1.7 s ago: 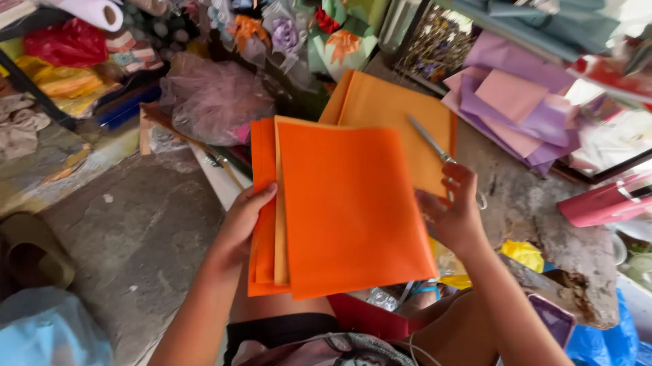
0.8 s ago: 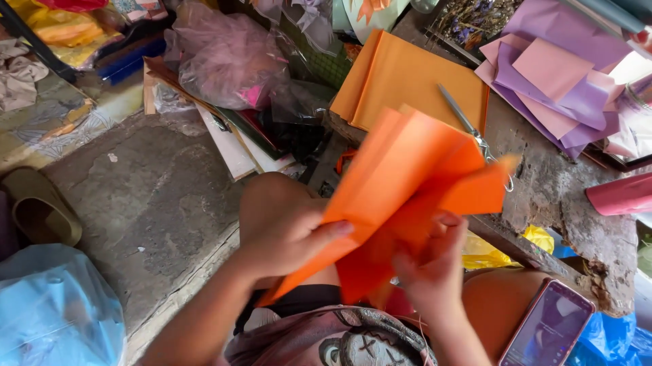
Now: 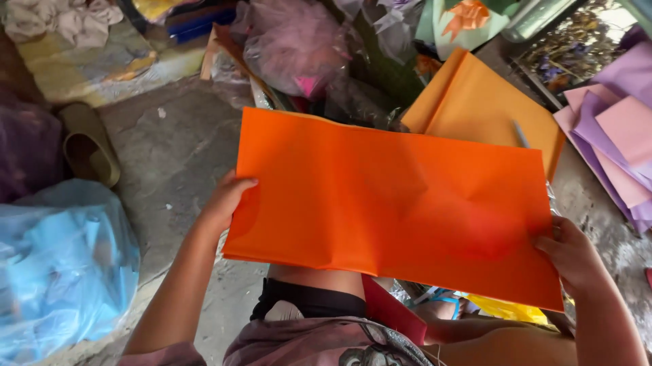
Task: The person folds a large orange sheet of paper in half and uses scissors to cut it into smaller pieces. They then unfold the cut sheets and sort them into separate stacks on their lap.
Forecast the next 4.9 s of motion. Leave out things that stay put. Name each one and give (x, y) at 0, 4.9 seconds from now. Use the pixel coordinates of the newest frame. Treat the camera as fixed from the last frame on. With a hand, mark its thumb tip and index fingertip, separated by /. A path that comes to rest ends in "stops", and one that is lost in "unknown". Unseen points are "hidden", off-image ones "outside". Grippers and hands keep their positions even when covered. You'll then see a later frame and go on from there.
orange paper sheets: (392, 203) outside
right hand: (534, 240)/(536, 224) outside

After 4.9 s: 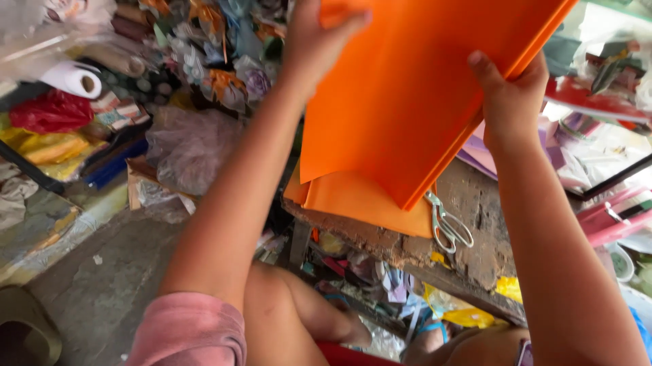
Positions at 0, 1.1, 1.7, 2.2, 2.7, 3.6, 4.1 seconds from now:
orange paper sheets: (407, 91) (406, 124) (405, 233) (409, 299) (380, 286) (414, 217) (377, 231)
right hand: (476, 53)/(495, 50) (508, 79)/(526, 45) (540, 140)/(560, 148) outside (477, 275)/(454, 249) (479, 245)/(497, 243) (437, 254)/(455, 260)

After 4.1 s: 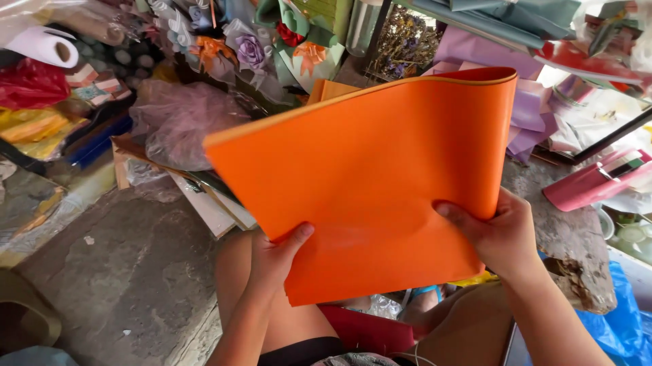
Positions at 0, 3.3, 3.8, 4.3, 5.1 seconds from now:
orange paper sheets: (382, 188) (227, 195) (235, 192) (246, 196) (231, 186)
metal scissors: hidden hidden (380, 349) (396, 340) (404, 338)
left hand: (308, 227)/(304, 218) (248, 231)/(248, 235) (247, 243)/(243, 235) (247, 246)/(242, 236) (200, 236)/(191, 223)

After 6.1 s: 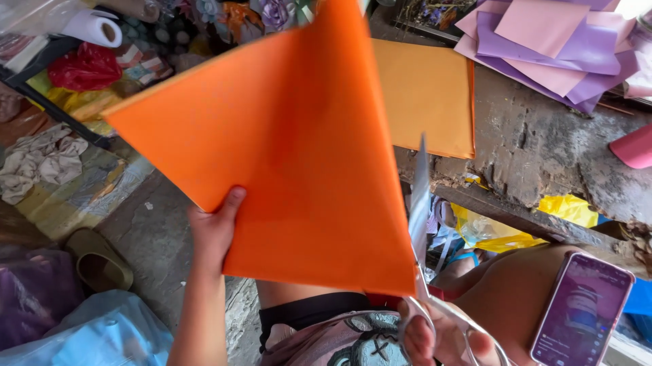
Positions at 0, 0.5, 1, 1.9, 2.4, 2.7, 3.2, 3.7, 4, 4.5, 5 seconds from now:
orange paper sheets: (290, 158) (291, 162) (288, 167) (340, 209) (321, 204) (323, 205) (342, 228) (357, 232) (372, 253) (338, 179) (392, 107)
metal scissors: (421, 285) (432, 271) (421, 271) (456, 259) (441, 262) (439, 257) (459, 249) (468, 262) (487, 238) (535, 186) (535, 139)
left hand: (239, 189)/(232, 182) (240, 200)/(230, 188) (237, 202)/(227, 188) (277, 224)/(272, 219) (272, 218)/(266, 208) (271, 220)/(262, 207) (281, 232)/(272, 221) (292, 239)/(283, 225) (295, 249)/(285, 230) (283, 203)/(275, 195) (347, 108)/(347, 107)
right hand: (483, 342)/(406, 286) (498, 324)/(435, 328) (443, 326)/(424, 334) (457, 305)/(421, 283) (496, 334)/(418, 332) (491, 327)/(426, 283) (504, 304)/(444, 316) (457, 300)/(453, 320) (539, 294)/(472, 314) (532, 250)/(526, 239) (549, 165)/(551, 164)

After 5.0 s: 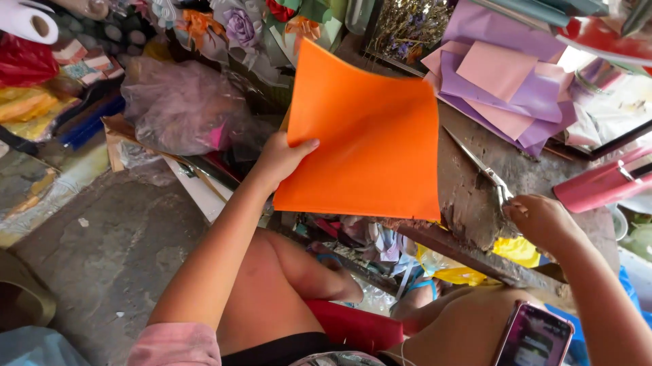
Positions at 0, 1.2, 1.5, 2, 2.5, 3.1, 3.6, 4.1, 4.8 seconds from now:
orange paper sheets: (362, 142) (344, 136) (381, 129) (350, 164) (342, 166) (331, 164) (341, 167) (344, 165) (354, 167)
metal scissors: (494, 180) (527, 206) stops
left hand: (315, 141)/(316, 138) (275, 169)/(276, 150) (291, 182)/(277, 155) (273, 184)/(269, 169) (289, 181)/(270, 164) (286, 184)/(269, 169) (282, 181)/(265, 164) (273, 180)/(265, 166) (269, 179)/(269, 175)
right hand: (506, 206)/(507, 204) (419, 143)/(407, 138) (465, 77)/(478, 47) (392, 117)/(390, 105) (318, 206)/(327, 163) (325, 215)/(309, 204) (415, 117)/(417, 112) (381, 137)/(407, 107) (405, 131)/(408, 122)

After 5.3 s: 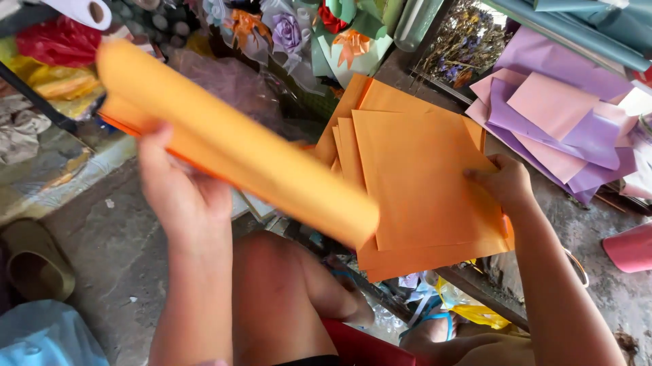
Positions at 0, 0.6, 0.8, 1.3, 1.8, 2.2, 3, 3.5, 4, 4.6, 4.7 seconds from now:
orange paper sheets: (336, 178) (444, 243) (396, 193) (409, 207) (405, 201) (397, 195) (426, 199) (402, 200) (409, 204) (418, 195) (422, 193)
left hand: (168, 127)/(160, 100) (334, 213)/(294, 183) (284, 177)/(300, 148) (364, 205)/(356, 197) (332, 158)/(324, 161) (281, 152)/(276, 152) (416, 105)/(428, 88) (352, 152)/(351, 136) (331, 162)/(315, 138) (351, 202)/(330, 193) (329, 206)/(329, 209)
right hand: (467, 173)/(480, 165) (530, 196)/(514, 168) (488, 162)/(486, 130) (469, 174)/(478, 164) (476, 180)/(480, 177) (476, 182)/(482, 180) (474, 184)/(479, 183) (472, 182)/(476, 179) (466, 184)/(471, 177) (484, 177)/(482, 167) (487, 177)/(483, 167)

